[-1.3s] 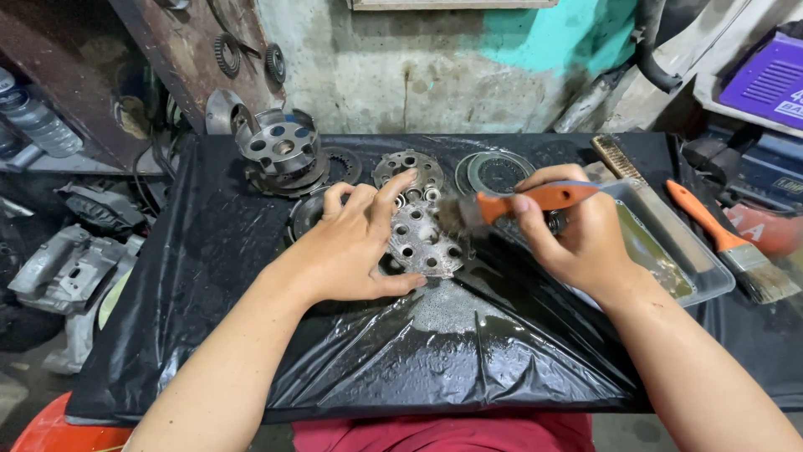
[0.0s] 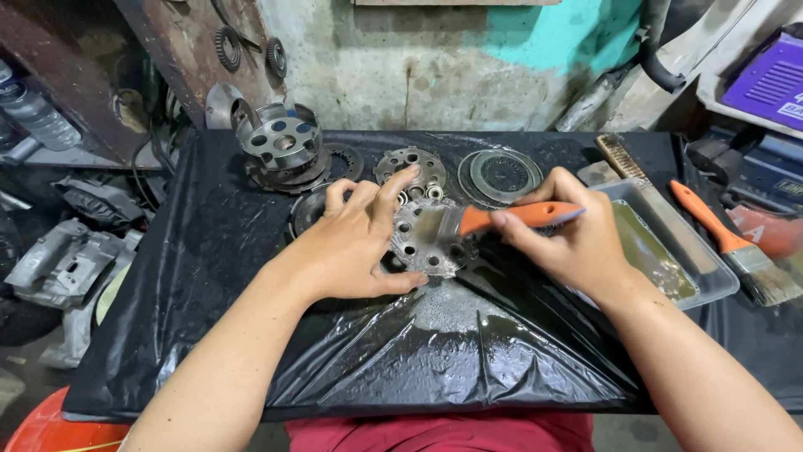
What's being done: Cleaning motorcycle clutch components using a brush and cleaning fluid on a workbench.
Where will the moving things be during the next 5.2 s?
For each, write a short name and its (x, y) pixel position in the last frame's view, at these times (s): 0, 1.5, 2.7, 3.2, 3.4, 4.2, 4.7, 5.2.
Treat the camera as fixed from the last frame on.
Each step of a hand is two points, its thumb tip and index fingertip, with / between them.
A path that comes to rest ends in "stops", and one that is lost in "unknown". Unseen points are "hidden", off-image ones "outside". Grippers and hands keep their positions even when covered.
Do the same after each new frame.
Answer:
orange-handled paintbrush: (492, 220) (489, 220) (492, 217) (488, 223) (479, 225) (474, 237) (493, 217) (508, 223)
right hand: (501, 218)/(527, 207) (501, 228)/(539, 219) (502, 219)/(530, 213) (497, 228)/(527, 218) (486, 232)/(516, 221) (481, 241)/(510, 232) (506, 211)/(519, 197) (526, 198)/(528, 190)

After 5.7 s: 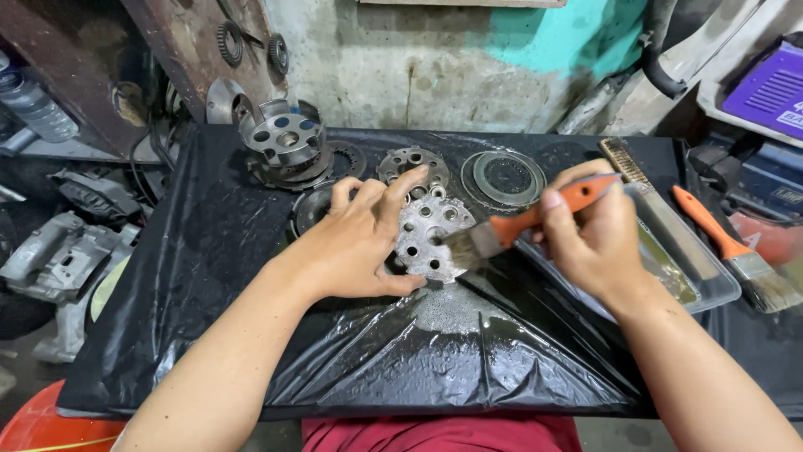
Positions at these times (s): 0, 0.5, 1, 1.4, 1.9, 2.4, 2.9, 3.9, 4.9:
orange-handled paintbrush: (527, 220) (535, 219) (529, 221) (485, 228) (491, 230) (504, 223) (493, 232) (504, 225) (538, 200)
right hand: (553, 195)/(552, 191) (555, 191)/(561, 185) (546, 190)/(557, 190) (505, 214)/(520, 213) (509, 211)/(521, 209) (524, 198)/(539, 187) (527, 227)/(521, 208) (527, 200)/(527, 199) (569, 182)/(573, 172)

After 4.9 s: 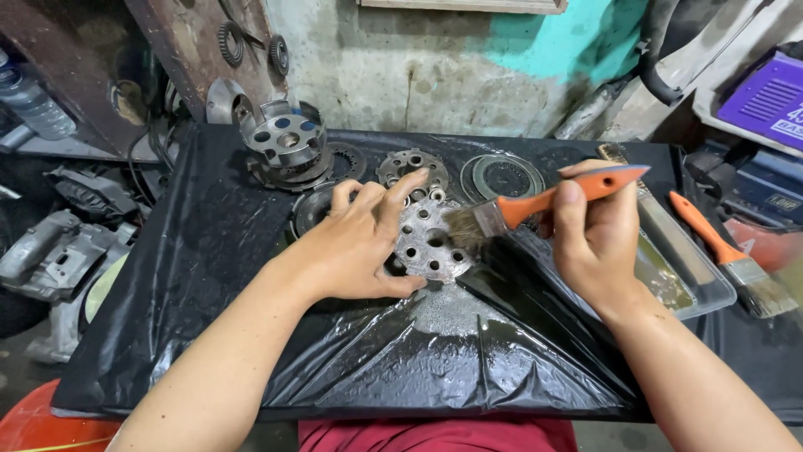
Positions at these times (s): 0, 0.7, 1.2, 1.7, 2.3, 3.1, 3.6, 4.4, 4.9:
orange-handled paintbrush: (537, 203) (510, 238) (506, 226) (518, 204) (497, 200) (487, 219) (475, 238) (534, 237) (531, 227)
right hand: (568, 186)/(572, 176) (527, 217)/(536, 208) (520, 216)/(537, 201) (533, 197)/(542, 193) (517, 222)/(515, 204) (497, 227)/(491, 214) (485, 256)/(471, 233) (553, 217)/(547, 227) (551, 198)/(545, 214)

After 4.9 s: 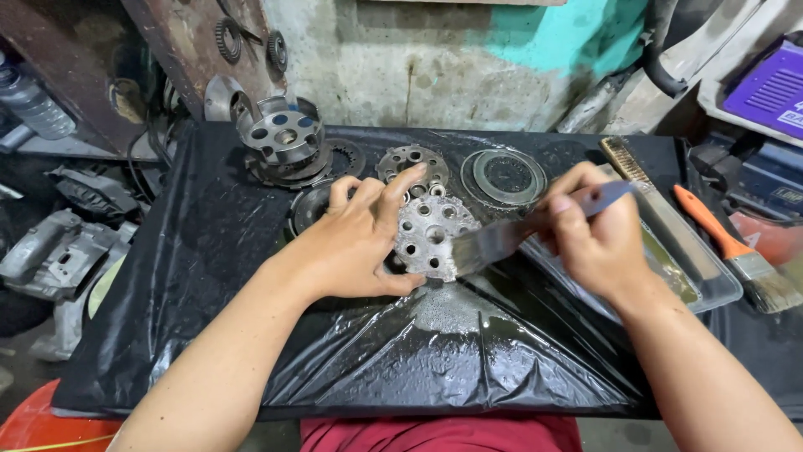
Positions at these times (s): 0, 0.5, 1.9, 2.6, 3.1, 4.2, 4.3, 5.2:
orange-handled paintbrush: (533, 223) (531, 226) (523, 230) (551, 191) (530, 203) (514, 217) (499, 232) (498, 234)
right hand: (554, 194)/(548, 210) (555, 191)/(552, 197) (526, 215)/(552, 200) (556, 174)/(569, 169) (541, 183)/(549, 176) (524, 211)/(532, 202) (512, 220)/(516, 220) (505, 222)/(522, 214)

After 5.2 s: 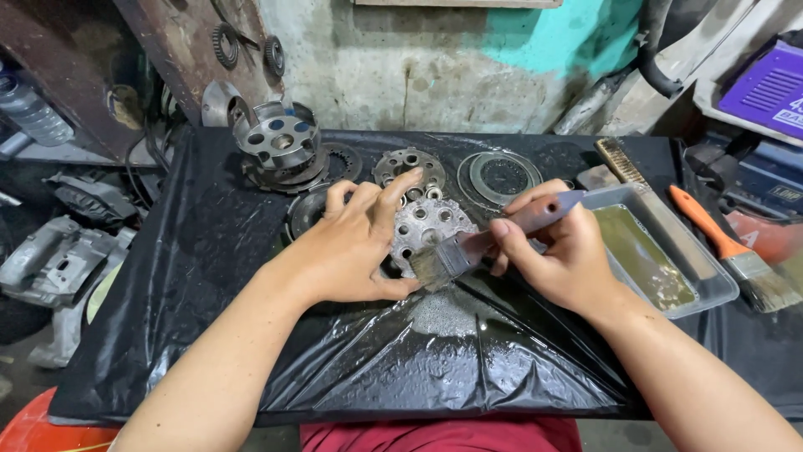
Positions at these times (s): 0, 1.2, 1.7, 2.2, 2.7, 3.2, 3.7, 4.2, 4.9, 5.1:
orange-handled paintbrush: (493, 236) (507, 236) (529, 233) (535, 210) (547, 206) (525, 204) (491, 220) (483, 236) (483, 242) (524, 226)
right hand: (499, 225)/(516, 216) (517, 221)/(520, 223) (536, 215)/(538, 213) (544, 191)/(555, 184) (566, 194)/(590, 184) (538, 196)/(557, 191) (503, 215)/(504, 207) (493, 249)/(488, 232) (502, 251)/(494, 237) (541, 221)/(535, 219)

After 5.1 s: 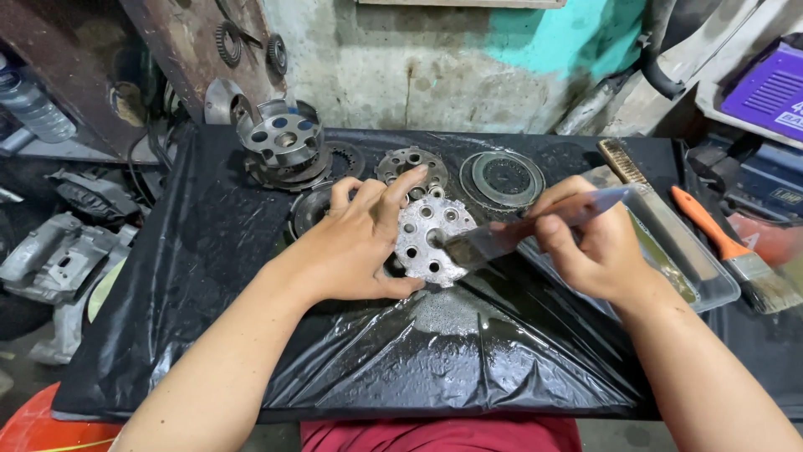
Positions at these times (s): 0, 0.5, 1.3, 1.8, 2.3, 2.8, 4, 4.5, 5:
orange-handled paintbrush: (527, 226) (534, 225) (527, 229) (522, 236) (518, 231) (527, 225) (508, 239) (502, 235) (516, 229)
right hand: (544, 221)/(537, 218) (548, 208)/(545, 217) (537, 216)/(535, 218) (538, 222)/(532, 227) (527, 223)/(524, 230) (544, 215)/(538, 226) (521, 246)/(515, 236) (529, 249)/(512, 231) (519, 231)/(526, 223)

